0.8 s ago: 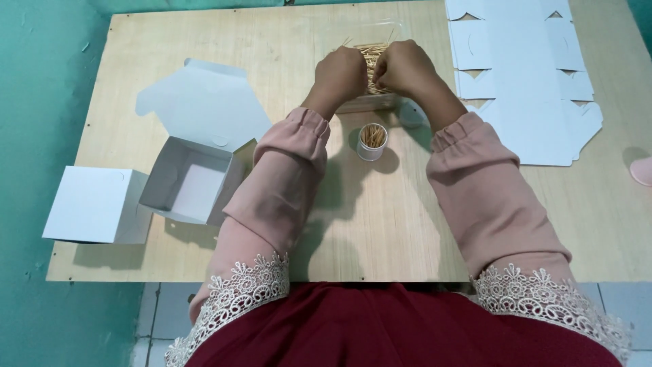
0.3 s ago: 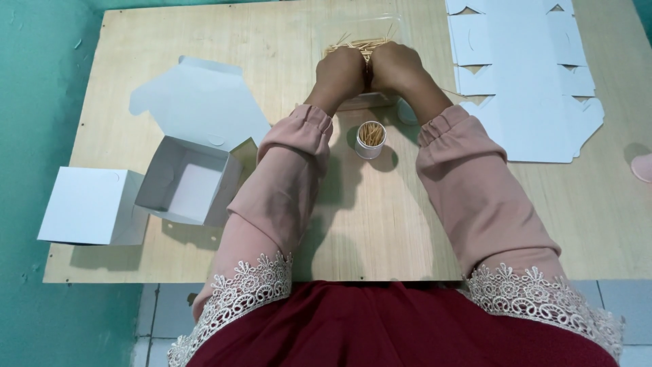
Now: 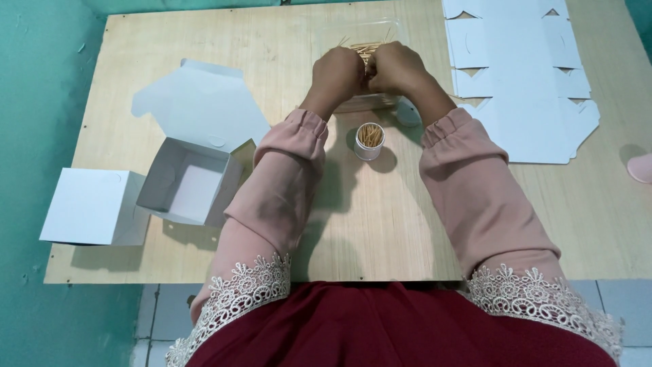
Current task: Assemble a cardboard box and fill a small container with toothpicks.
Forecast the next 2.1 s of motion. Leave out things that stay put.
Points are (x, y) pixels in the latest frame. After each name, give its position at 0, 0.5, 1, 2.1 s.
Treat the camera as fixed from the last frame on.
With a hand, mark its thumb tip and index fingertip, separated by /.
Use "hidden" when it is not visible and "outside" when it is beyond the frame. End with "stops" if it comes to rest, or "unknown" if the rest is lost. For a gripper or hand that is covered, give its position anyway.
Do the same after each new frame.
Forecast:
small bunch of toothpicks: (367, 67) (368, 61) (370, 58) (357, 54)
left hand: (358, 77)/(352, 81) (360, 64)/(361, 63) (368, 64)/(360, 29) (359, 43)/(336, 17)
right hand: (380, 85)/(382, 85) (370, 62)/(371, 57) (366, 45)/(374, 21) (354, 62)/(358, 58)

